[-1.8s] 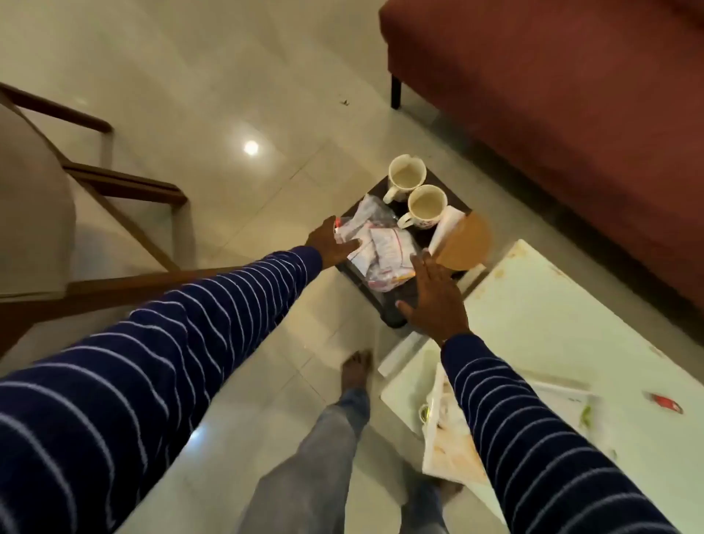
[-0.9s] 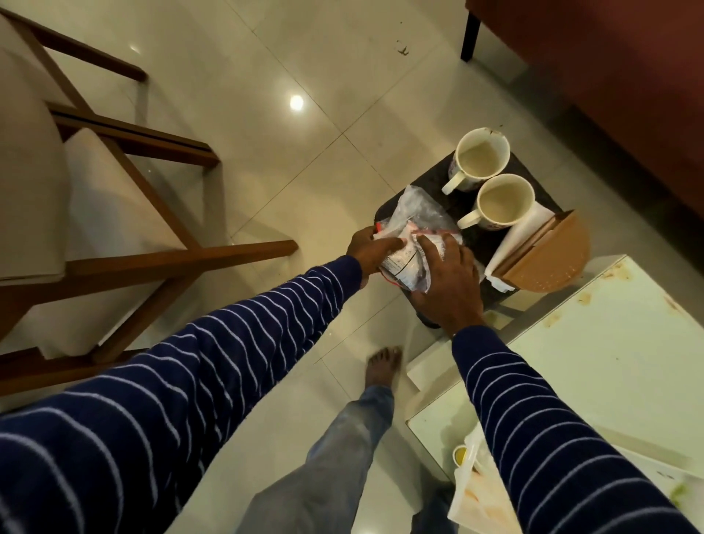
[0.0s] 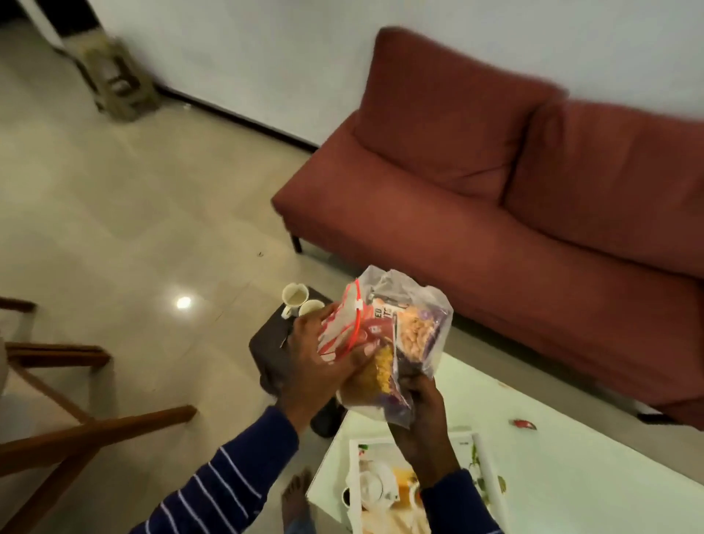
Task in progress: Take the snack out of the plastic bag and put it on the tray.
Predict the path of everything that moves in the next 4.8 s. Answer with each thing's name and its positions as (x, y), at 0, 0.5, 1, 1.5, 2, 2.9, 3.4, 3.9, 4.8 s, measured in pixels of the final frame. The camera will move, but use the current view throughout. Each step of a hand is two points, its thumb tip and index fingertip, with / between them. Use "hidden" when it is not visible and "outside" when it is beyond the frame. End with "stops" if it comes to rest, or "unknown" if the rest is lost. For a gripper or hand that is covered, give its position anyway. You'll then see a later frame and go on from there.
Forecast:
clear plastic zip bag with red seal: (385, 336) (573, 379) outside outside outside hidden outside outside (496, 412)
dark salted peanuts packet: (416, 328) (684, 381) hidden hidden hidden hidden hidden hidden hidden
left hand: (376, 349)/(339, 309) (547, 404)/(515, 399) outside unknown
right hand: (394, 379)/(389, 352) (586, 471)/(612, 459) outside unknown

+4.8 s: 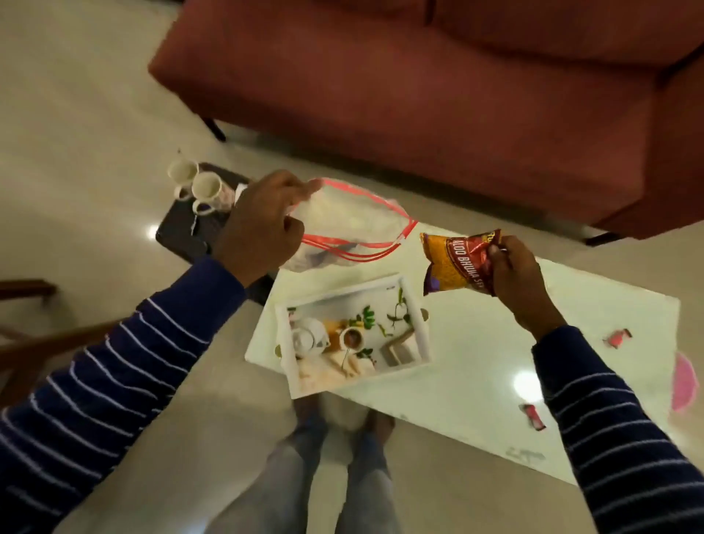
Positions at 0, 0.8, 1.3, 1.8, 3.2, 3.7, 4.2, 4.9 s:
clear plastic zip bag with red seal: (347, 226) (367, 302) (378, 310) (380, 304) (361, 320) (359, 314) (347, 306) (348, 307)
red and yellow aloo bhujia packet: (462, 262) (396, 296) stops
dark salted peanuts packet: hidden hidden hidden (348, 316) (401, 331) stops
left hand: (287, 219)/(312, 180) (324, 307)/(336, 279) (336, 321)/(345, 290) (332, 312)/(339, 281) (334, 331)/(339, 286) (331, 330)/(339, 284) (325, 342)/(325, 289) (321, 332)/(321, 295)
right hand: (497, 247)/(489, 248) (421, 289)/(409, 280) (349, 316)/(351, 308) (346, 302)/(346, 299) (392, 325)/(379, 320) (357, 334)/(356, 329) (362, 326)/(364, 324) (343, 316)/(342, 314)

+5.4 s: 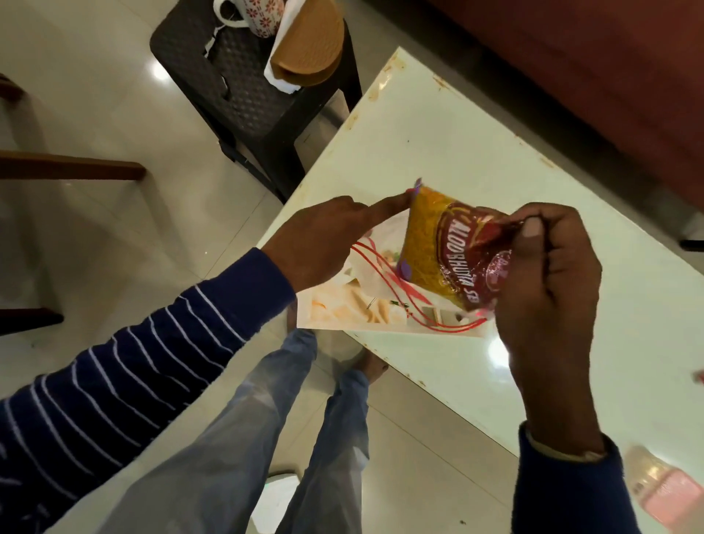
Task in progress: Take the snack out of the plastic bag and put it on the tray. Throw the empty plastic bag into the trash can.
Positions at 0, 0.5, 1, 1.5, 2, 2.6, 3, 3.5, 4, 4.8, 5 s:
clear plastic zip bag with red seal: (391, 264) (383, 251) (390, 247) (415, 249) (596, 258) outside outside outside outside hidden hidden
red and yellow aloo bhujia packet: (460, 249) (537, 272) (455, 297) (450, 285) stops
left hand: (356, 247)/(412, 184) (326, 225)/(347, 197) (321, 225)/(343, 204) (344, 235)/(378, 207) (399, 153)/(268, 60) outside unknown
right hand: (537, 221)/(505, 225) (625, 262)/(599, 245) (481, 267)/(468, 267) (477, 292)/(544, 235) outside unknown

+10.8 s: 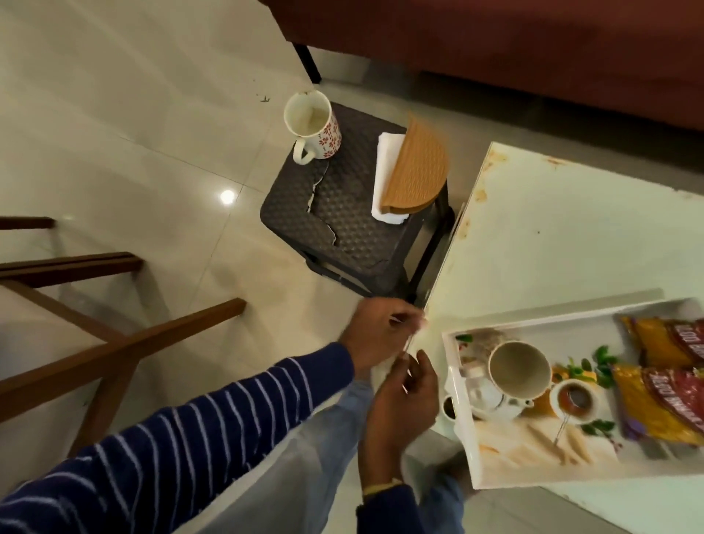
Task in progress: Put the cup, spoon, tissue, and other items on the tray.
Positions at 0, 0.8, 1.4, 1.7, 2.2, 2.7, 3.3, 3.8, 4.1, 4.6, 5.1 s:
white mug with red floral pattern: (312, 124) (316, 121) (333, 133) (359, 229) (469, 482) (541, 437) (519, 439) (511, 440) stops
brown semicircular napkin holder: (416, 168) (416, 168) (416, 168) (416, 168) (416, 168) (416, 168) (416, 168) (416, 168) (416, 168) (418, 162) (407, 138)
left hand: (422, 323)/(422, 313) (299, 142)/(290, 139) (309, 162)/(310, 164) (331, 269)/(332, 260) (435, 524)/(434, 498) (506, 463)/(501, 443) (496, 466)/(487, 446) (429, 328)/(423, 323) (393, 210)/(389, 209) (391, 183)/(386, 175) (385, 163)/(364, 137)
right hand: (408, 359)/(418, 351) (324, 103)/(329, 103) (334, 113)/(337, 116) (372, 220)/(367, 225) (503, 502)/(494, 522) (575, 468)/(566, 489) (558, 465)/(545, 466) (587, 373)/(585, 364) (474, 256)/(475, 248) (426, 177)/(437, 184) (416, 142)/(434, 144)

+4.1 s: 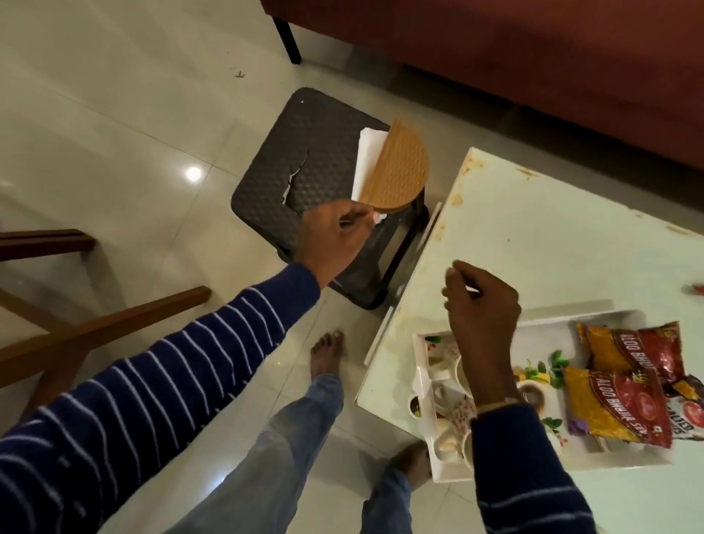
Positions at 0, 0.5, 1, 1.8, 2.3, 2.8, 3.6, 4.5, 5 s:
brown semicircular napkin holder: (396, 168) (399, 162) (390, 138) (579, 424) (566, 416) (553, 405) (539, 392) stops
folded white tissues: (366, 163) (366, 163) (366, 163) (366, 163) (366, 163) (366, 163) (370, 169) (409, 211) (532, 310)
left hand: (372, 212)/(369, 210) (371, 182)/(367, 172) (367, 162)/(346, 133) (541, 381)/(586, 370) (542, 374)/(560, 372) (533, 370)/(562, 349) (360, 178)/(340, 172) (416, 180)/(434, 195) (531, 282)/(544, 286)
right hand: (450, 264)/(451, 255) (406, 179)/(417, 186) (400, 145)/(418, 148) (569, 456)/(625, 443) (555, 435)/(599, 427) (538, 417)/(589, 412) (389, 216)/(407, 200) (432, 215)/(435, 208) (569, 324)/(583, 298)

